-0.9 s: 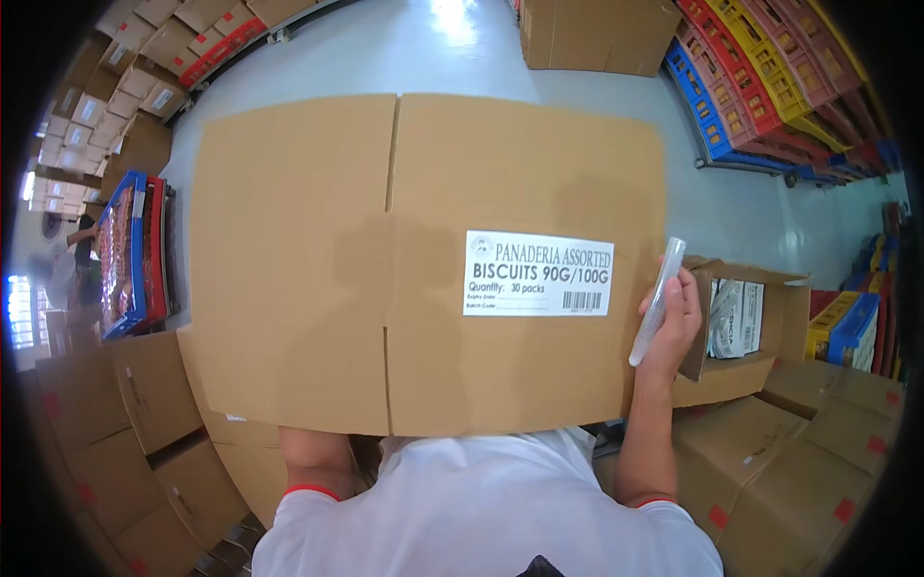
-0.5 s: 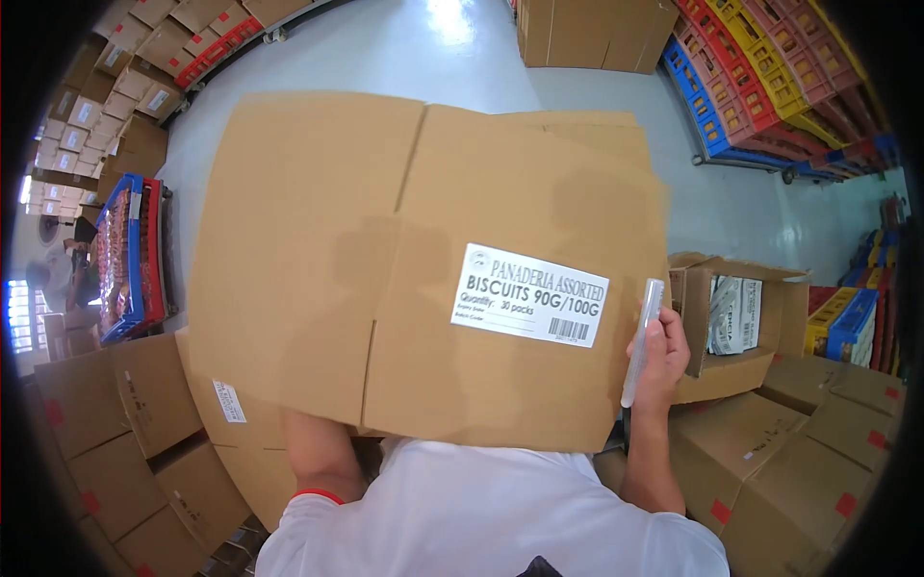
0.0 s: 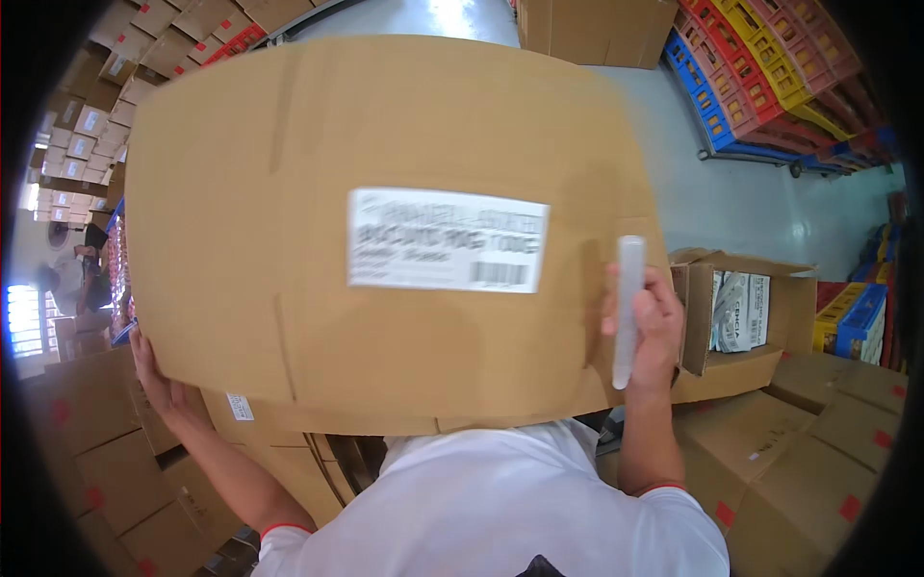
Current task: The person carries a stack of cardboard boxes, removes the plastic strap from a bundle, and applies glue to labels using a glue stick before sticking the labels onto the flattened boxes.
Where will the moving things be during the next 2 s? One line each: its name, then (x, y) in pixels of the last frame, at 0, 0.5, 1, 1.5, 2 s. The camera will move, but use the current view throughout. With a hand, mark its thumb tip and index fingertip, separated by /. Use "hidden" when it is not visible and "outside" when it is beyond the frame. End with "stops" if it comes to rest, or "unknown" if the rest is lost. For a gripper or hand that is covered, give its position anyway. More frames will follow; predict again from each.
flattened cardboard box with white label: (354, 238) (271, 395) (280, 418) (227, 420) (227, 420)
translucent white glue stick: (628, 312) (595, 291) (589, 289) (589, 295) (594, 287)
left hand: (146, 337)/(140, 312) (294, 524)/(283, 512) (312, 531)/(299, 530) (275, 340)/(259, 304) (275, 289)/(264, 275)
right hand: (646, 284)/(628, 263) (604, 259)/(585, 249) (598, 259)/(573, 247) (599, 268)/(578, 253) (599, 263)/(586, 249)

